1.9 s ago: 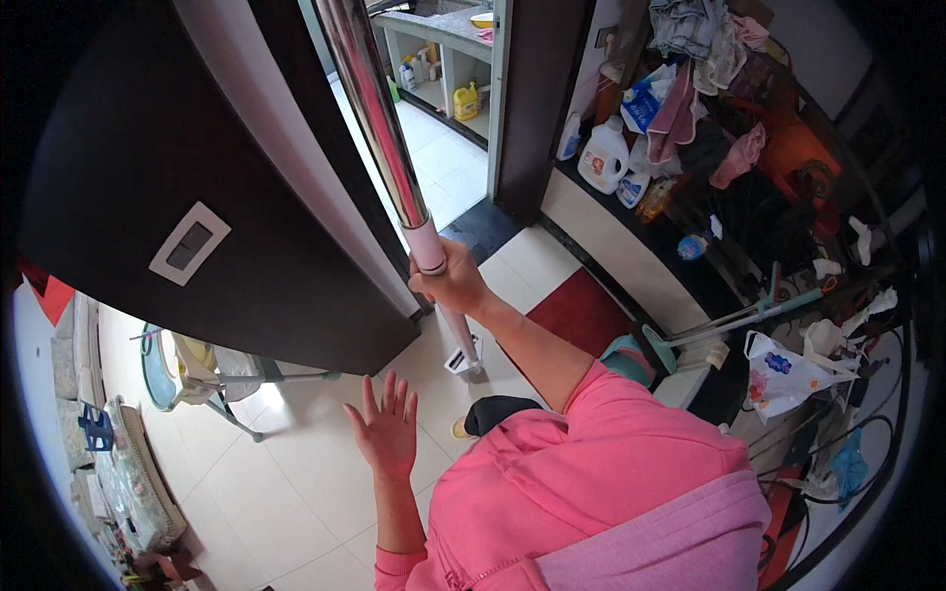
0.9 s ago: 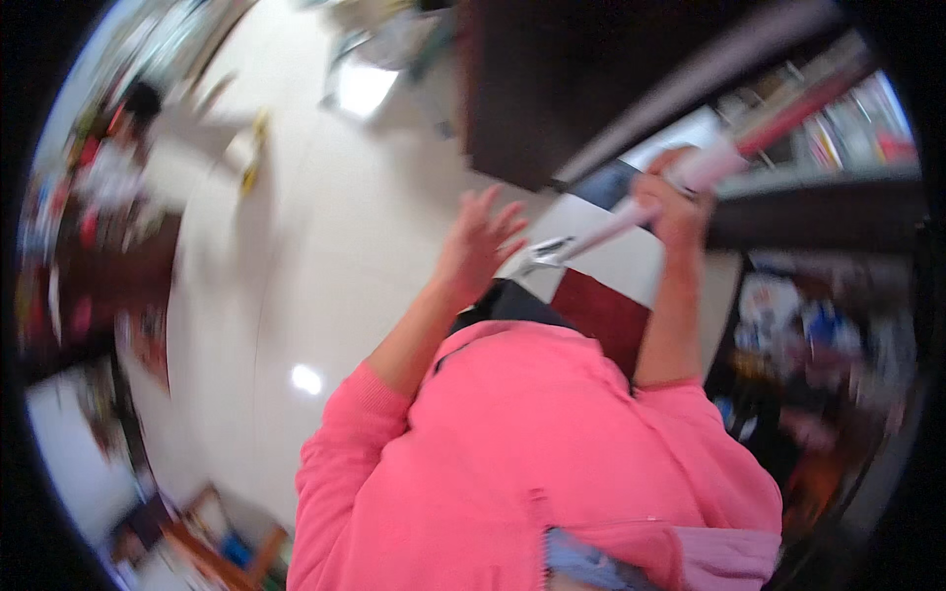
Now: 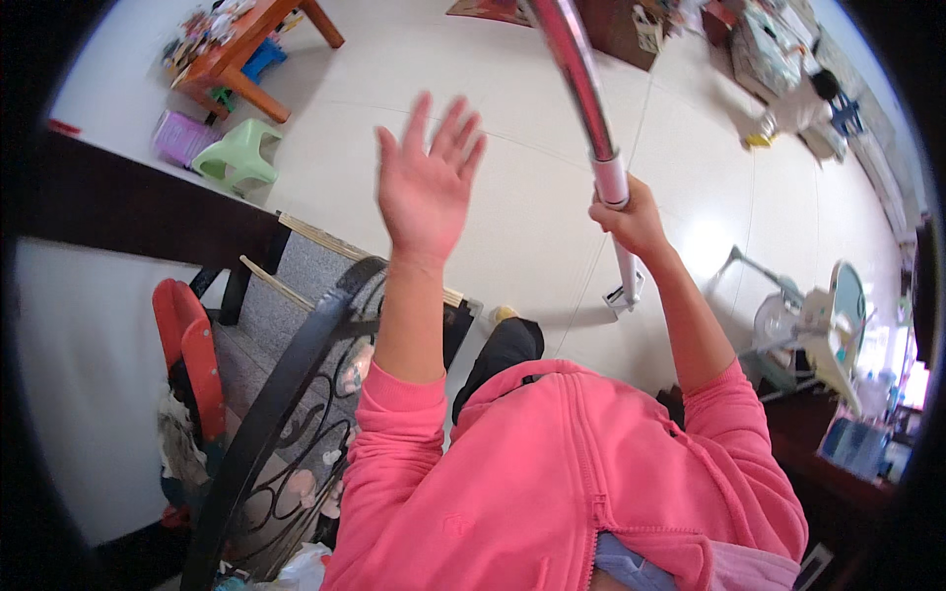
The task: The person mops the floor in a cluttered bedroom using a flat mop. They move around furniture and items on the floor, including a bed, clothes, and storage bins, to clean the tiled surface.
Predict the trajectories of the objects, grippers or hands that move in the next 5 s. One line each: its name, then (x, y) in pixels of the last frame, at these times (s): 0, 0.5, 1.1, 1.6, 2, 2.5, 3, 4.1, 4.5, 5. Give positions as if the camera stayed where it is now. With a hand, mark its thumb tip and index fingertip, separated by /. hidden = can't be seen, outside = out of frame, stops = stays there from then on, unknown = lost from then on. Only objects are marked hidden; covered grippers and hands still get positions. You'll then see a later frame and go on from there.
white flat mop with chrome handle: (610, 182) (413, 67) (358, 52) (388, 10) (381, 14) (309, 34) (376, 10) (226, 157) (83, 200) hidden
left hand: (375, 131)/(431, 96) (154, 60)/(187, 35) (256, 44)/(243, 59) (311, 12)/(301, 20) (295, 23)/(293, 29) outside/(191, 2) (327, 17)/(321, 20) (158, 182)/(153, 213) (175, 313)/(181, 317) (123, 388)/(129, 390)
right hand: (594, 209)/(596, 195) (447, 127)/(442, 114) (378, 99)/(374, 93) (425, 46)/(418, 43) (415, 45)/(412, 43) (323, 73)/(322, 71) (408, 31)/(405, 32) (241, 145)/(233, 162) (102, 205)/(101, 209) unknown

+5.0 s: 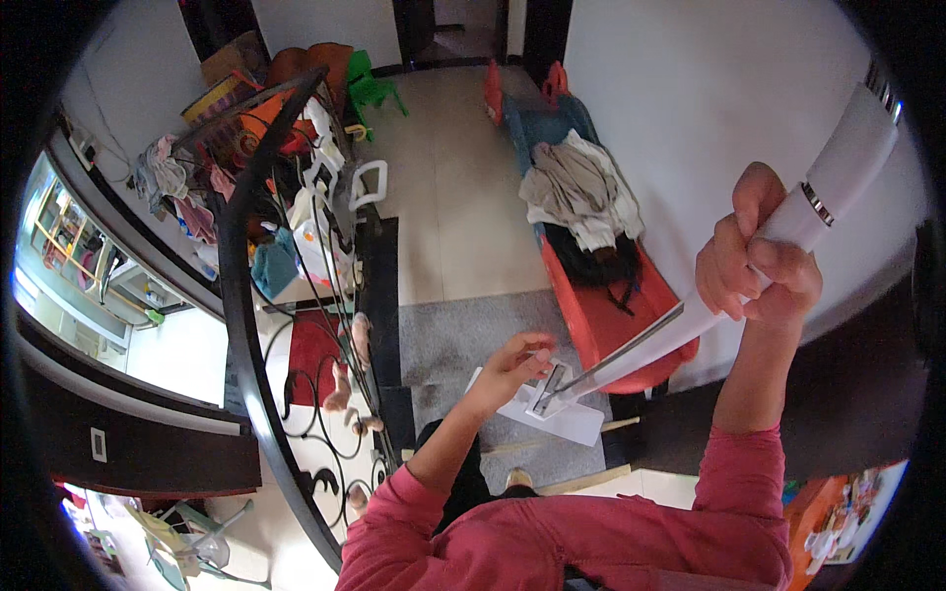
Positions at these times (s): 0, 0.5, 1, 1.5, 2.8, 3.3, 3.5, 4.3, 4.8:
white flat mop with chrome handle: (828, 185) outside outside outside outside outside outside outside outside
left hand: (541, 353)/(549, 339) (410, 193)/(424, 195) (430, 82)/(437, 91) (343, 65)/(345, 71) outside outside outside outside outside
right hand: (763, 247)/(755, 223) outside outside outside outside outside outside outside outside

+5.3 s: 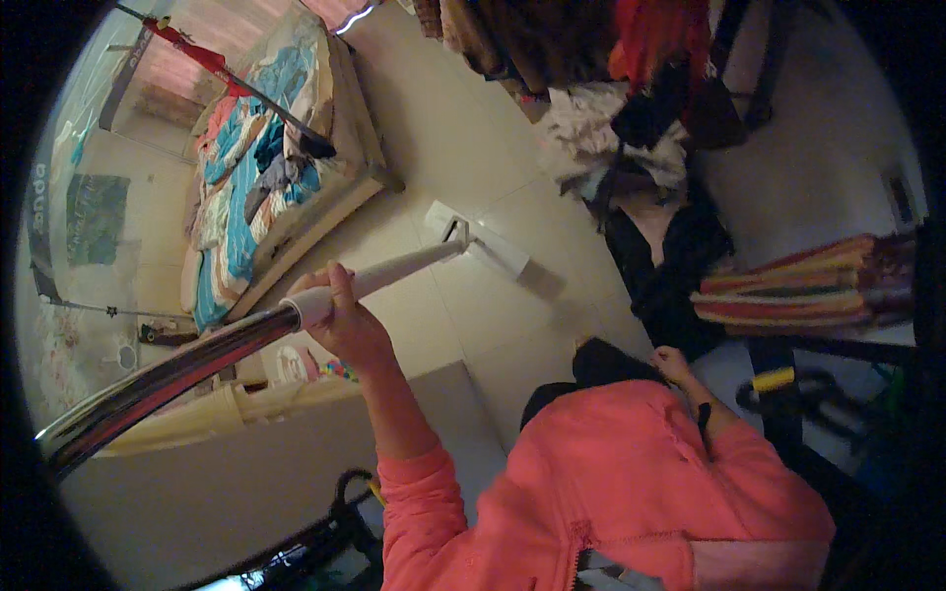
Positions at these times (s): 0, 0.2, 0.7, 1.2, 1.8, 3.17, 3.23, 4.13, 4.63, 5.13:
white flat mop with chrome handle: (310, 307) (287, 228) (327, 67) outside outside outside outside outside outside outside
pinkish floral curtain panel: (340, 12) (340, 12) (340, 12) (340, 12) (340, 12) (340, 12) (340, 12) outside outside outside
left hand: (333, 269)/(321, 280) (309, 200)/(298, 208) (326, 48)/(319, 54) (309, 26)/(307, 25) (311, 3)/(312, 3) outside outside outside outside outside
right hand: (653, 355)/(655, 357) (573, 271)/(574, 267) (347, 87)/(346, 75) (351, 10)/(354, 9) outside outside outside outside outside outside

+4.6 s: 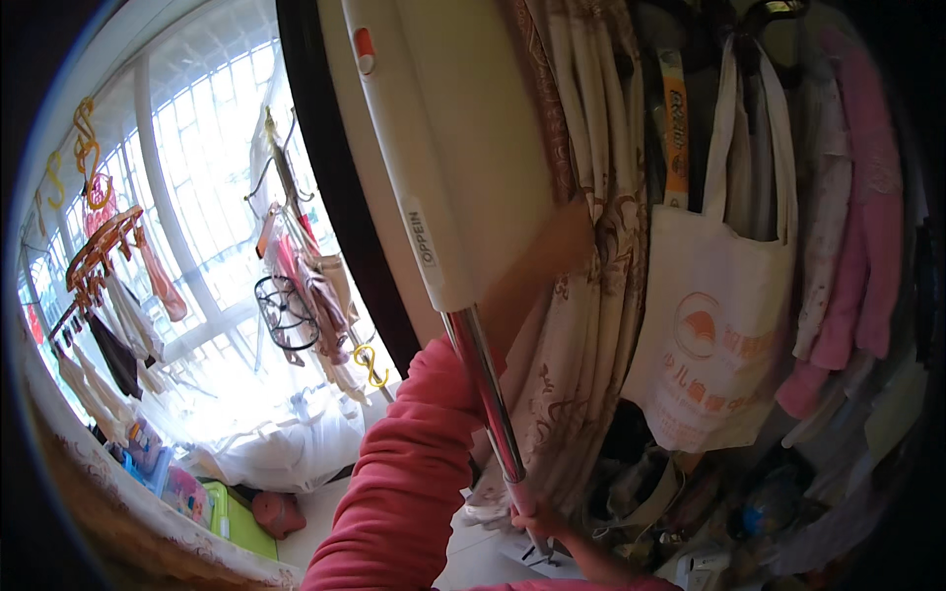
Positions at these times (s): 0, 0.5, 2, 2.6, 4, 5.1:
white flat mop with chrome handle: (522, 495) (480, 483) (272, 444) (240, 459) (196, 518) (231, 530)
pinkish floral curtain panel: (591, 259) (571, 341) stops
pinkish floral curtain panel: (111, 510) (111, 510) (142, 495) (102, 499) (115, 482) (115, 482)
left hand: (599, 241)/(599, 222) (433, 430)/(429, 406) (177, 492)/(146, 495) (88, 478)/(75, 460) (138, 471)/(139, 485) (163, 525)/(165, 536)
right hand: (517, 519)/(518, 512) (481, 515)/(482, 511) (282, 460)/(279, 460) (246, 474)/(244, 474) (240, 561)/(236, 561) (268, 568)/(265, 569)

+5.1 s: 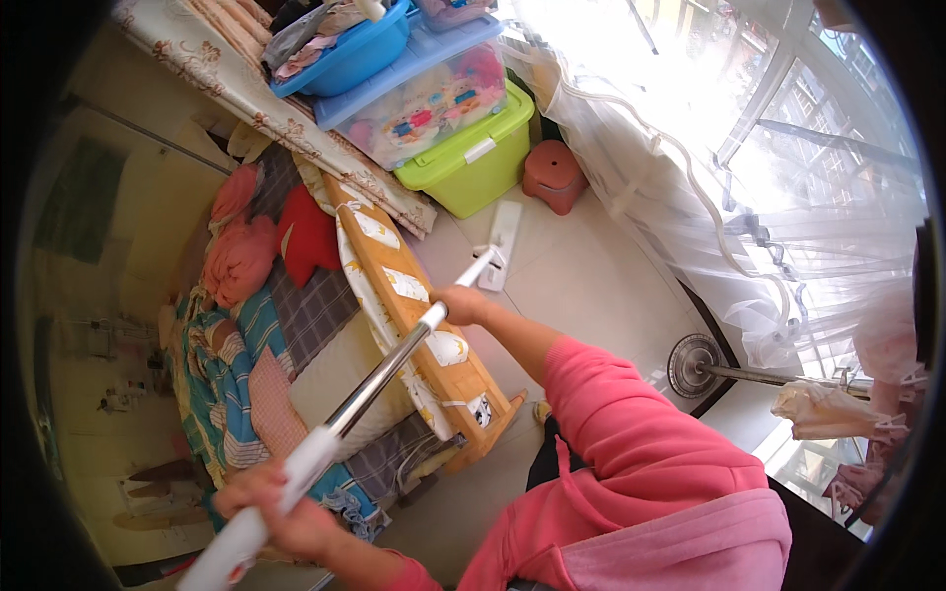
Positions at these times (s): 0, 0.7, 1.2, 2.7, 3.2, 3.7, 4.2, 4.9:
white flat mop with chrome handle: (433, 316) (508, 338) (526, 386) (466, 390) (475, 461) (484, 473) (443, 590) outside
left hand: (257, 491)/(254, 499) (218, 507)/(216, 516) (233, 478)/(231, 482) outside (159, 584)/(144, 565) outside outside outside
right hand: (439, 319)/(434, 313) (507, 335)/(501, 328) (526, 359)/(528, 354) (448, 369)/(448, 356) (470, 430)/(467, 421) (478, 410)/(475, 403) (461, 515)/(469, 515) (445, 549)/(450, 551)

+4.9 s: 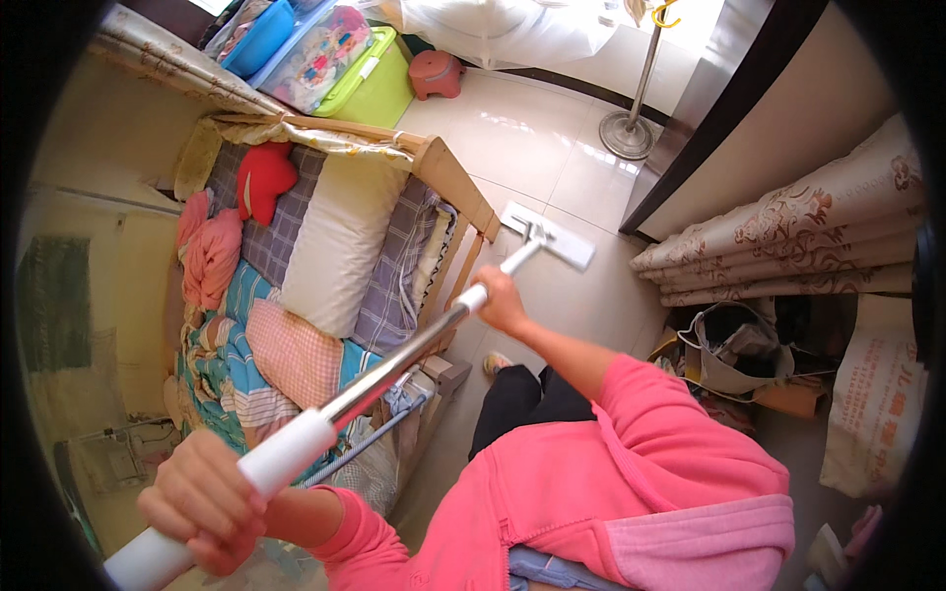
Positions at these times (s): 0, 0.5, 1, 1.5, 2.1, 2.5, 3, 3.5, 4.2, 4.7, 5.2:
white flat mop with chrome handle: (471, 298) (420, 380) (392, 463) (390, 451) (452, 429) (469, 392) (421, 523) (439, 526) (425, 533) (489, 515) (388, 567)
left hand: (203, 539)/(195, 523) outside/(214, 583) outside outside outside (277, 560)/(273, 558) outside outside outside outside outside
right hand: (473, 296)/(477, 287) (433, 350)/(435, 340) (415, 425)/(412, 417) (410, 413)/(399, 407) (451, 389)/(448, 380) (473, 343)/(468, 333) (446, 454)/(451, 451) (461, 447)/(462, 445) (437, 475)/(442, 471) (505, 445)/(506, 442) (412, 511)/(413, 510)

